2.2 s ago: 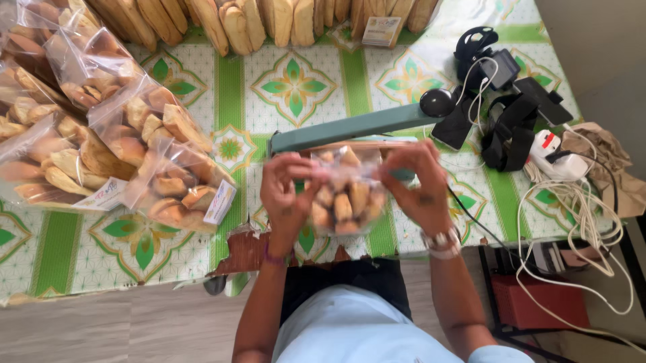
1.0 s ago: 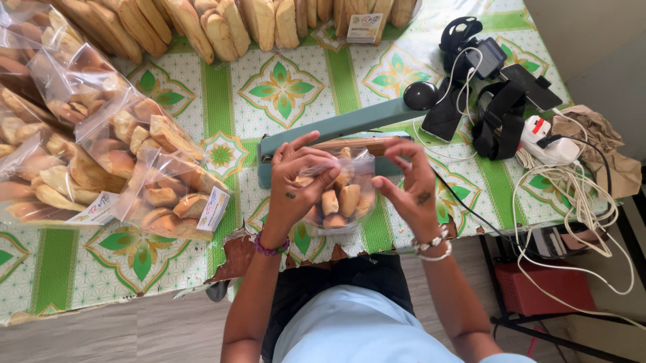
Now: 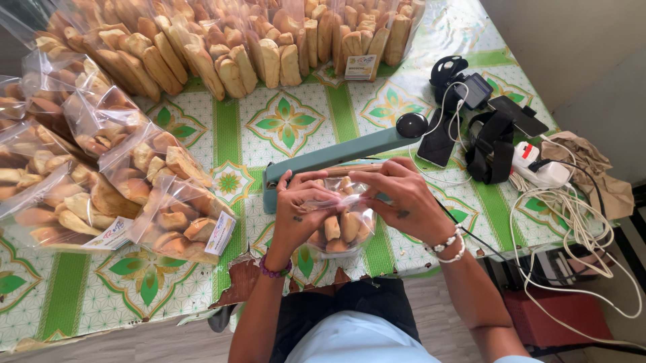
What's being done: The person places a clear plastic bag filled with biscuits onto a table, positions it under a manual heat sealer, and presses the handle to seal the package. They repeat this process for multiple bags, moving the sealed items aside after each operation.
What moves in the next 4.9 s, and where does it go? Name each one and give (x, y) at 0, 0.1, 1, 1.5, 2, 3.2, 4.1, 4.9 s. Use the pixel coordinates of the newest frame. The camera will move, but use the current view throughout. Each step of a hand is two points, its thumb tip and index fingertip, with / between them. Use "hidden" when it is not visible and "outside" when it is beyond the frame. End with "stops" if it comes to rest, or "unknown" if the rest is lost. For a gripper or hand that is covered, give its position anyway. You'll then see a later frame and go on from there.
clear bag of biscuits: (340, 217) (340, 217) (334, 214) (336, 212) (336, 211) (342, 234) (367, 215) (361, 222)
left hand: (342, 206)/(339, 202) (343, 207)/(339, 202) (315, 199)/(290, 172) (332, 206)/(331, 187) (320, 194)/(293, 170) (307, 215)/(319, 164) (321, 204)/(363, 201) (317, 208)/(350, 208)
right hand: (360, 203)/(350, 171) (359, 205)/(346, 167) (344, 192)/(340, 187) (348, 186)/(341, 182) (342, 188)/(340, 179) (360, 233)/(366, 225) (353, 161)/(352, 152) (343, 158)/(342, 160)

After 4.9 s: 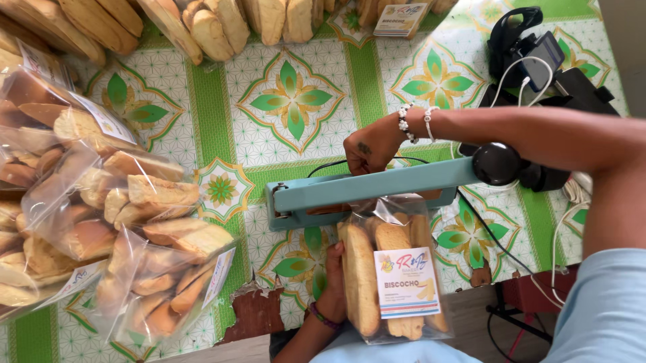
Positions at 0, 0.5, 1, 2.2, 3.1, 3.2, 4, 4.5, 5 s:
teal manual heat sealer: (365, 194) (370, 188) (372, 202) (375, 216) (370, 208) (370, 207) (369, 205) (368, 203) (381, 212)
left hand: (337, 240)/(376, 236) (341, 240)/(369, 231) (342, 238)/(374, 233) (342, 252)/(379, 241) stops
right hand: (376, 182)/(375, 182) (364, 165)/(363, 165) (380, 182)/(367, 179) (410, 202)/(422, 183) (408, 198)/(422, 181) (408, 199)/(422, 182) (408, 202)/(423, 185) (407, 203)/(422, 185) (433, 206)/(437, 165)

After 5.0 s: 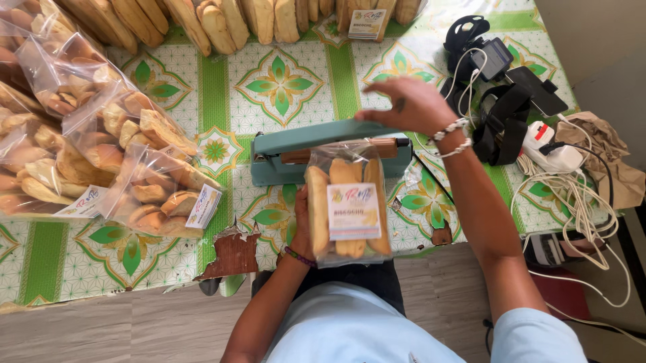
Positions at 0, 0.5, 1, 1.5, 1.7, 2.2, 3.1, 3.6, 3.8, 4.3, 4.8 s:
clear bag of biscuits: (347, 205) (347, 241) (331, 214) (320, 208) (312, 210) (189, 68) (145, 72) stops
clear bag of biscuits: (212, 25) (212, 25) (212, 25) (212, 25) (212, 25) (216, 23) (224, 20) (268, 88) (298, 120) (369, 134) (354, 195)
left hand: (304, 185)/(332, 177) (282, 209)/(337, 184) (326, 207)/(330, 194) (304, 223)/(277, 209) (298, 254)/(263, 195) (213, 218)/(151, 184) (230, 179)/(173, 151) (220, 95)/(226, 48) (264, 108)/(267, 62) (352, 239)/(268, 114) (288, 211)/(307, 156)
right hand: (359, 117)/(365, 94) (359, 196)/(357, 185) (340, 198)/(337, 192) (343, 207)/(371, 179) (364, 228)/(362, 163) (213, 111)/(241, 37) outside unknown

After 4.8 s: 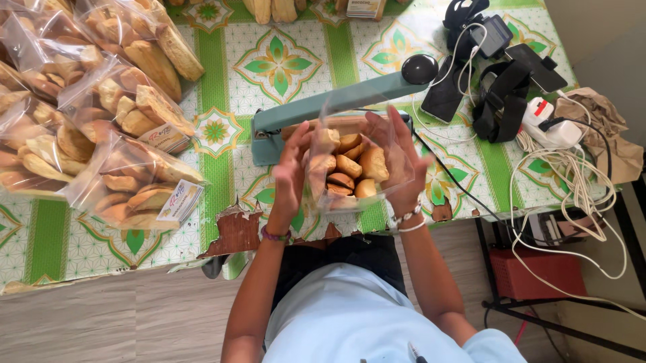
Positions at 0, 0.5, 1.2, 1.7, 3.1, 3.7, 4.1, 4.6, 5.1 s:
clear bag of biscuits: (353, 164) (348, 167) (350, 163) (347, 157) (347, 166) (345, 163) (346, 168) (347, 172) (351, 184)
left hand: (289, 174)/(308, 125) (322, 131)/(326, 123) (323, 125)/(318, 124) (332, 179)/(333, 139) (326, 144)/(324, 138) (329, 146)/(291, 111) (350, 154)/(343, 145) (341, 156)/(322, 127) (316, 169)/(318, 127)
right hand: (415, 161)/(387, 112) (378, 131)/(375, 124) (382, 119)/(384, 113) (385, 172)/(377, 133) (371, 139)/(375, 140) (366, 142)/(392, 111) (361, 147)/(372, 100) (357, 156)/(350, 139) (367, 179)/(373, 172)

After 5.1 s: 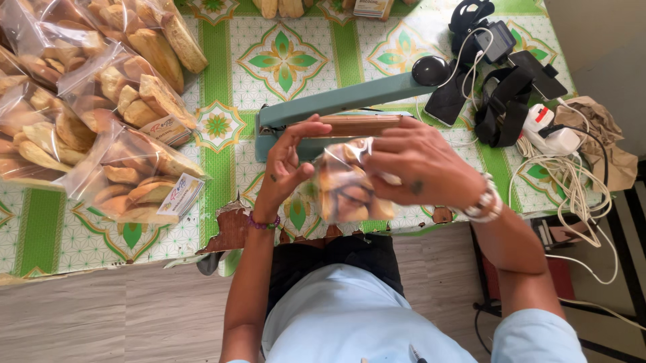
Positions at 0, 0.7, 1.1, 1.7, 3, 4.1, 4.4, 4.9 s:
clear bag of biscuits: (353, 185) (398, 175) (356, 167) (350, 176) (357, 188) (349, 188) stops
teal manual heat sealer: (340, 116) (340, 116) (340, 116) (340, 116) (341, 130) (336, 136) stops
left hand: (318, 168)/(320, 124) (353, 150)/(384, 155) (302, 148)/(344, 148) (305, 157)/(338, 154) (312, 164)/(341, 162) (303, 149)/(351, 151) (303, 147)/(347, 147) (304, 144)/(351, 144)
right hand: (370, 180)/(377, 172) (388, 118)/(386, 115) (343, 109)/(342, 112) (339, 108)/(338, 110) (340, 113)/(333, 115) (330, 80)/(331, 68) stops

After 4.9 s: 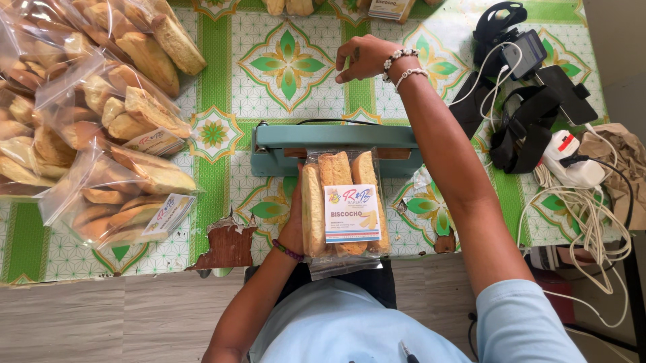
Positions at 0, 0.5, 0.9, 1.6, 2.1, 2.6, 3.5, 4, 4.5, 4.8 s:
clear bag of biscuits: (343, 210) (344, 211) (344, 213) (343, 216) (335, 246) (316, 270) (310, 239) (236, 254) (157, 87) (161, 100)
left hand: (298, 162)/(348, 165) (300, 164)/(348, 167) (300, 165)/(347, 169) (299, 168)/(344, 172) (279, 198)/(343, 188) (319, 243)/(320, 226) (293, 230)/(271, 206) (202, 261)/(177, 230) (135, 218)/(56, 218) (253, 52)/(244, 35)
right hand: (337, 85)/(342, 70) (338, 85)/(342, 71) (338, 86)/(342, 71) (334, 72)/(334, 57) (350, 192)/(342, 168) (330, 235)/(328, 230) (346, 228)/(377, 194) (276, 282)/(300, 207) (153, 118)/(214, 69) (288, 86)/(331, 49)

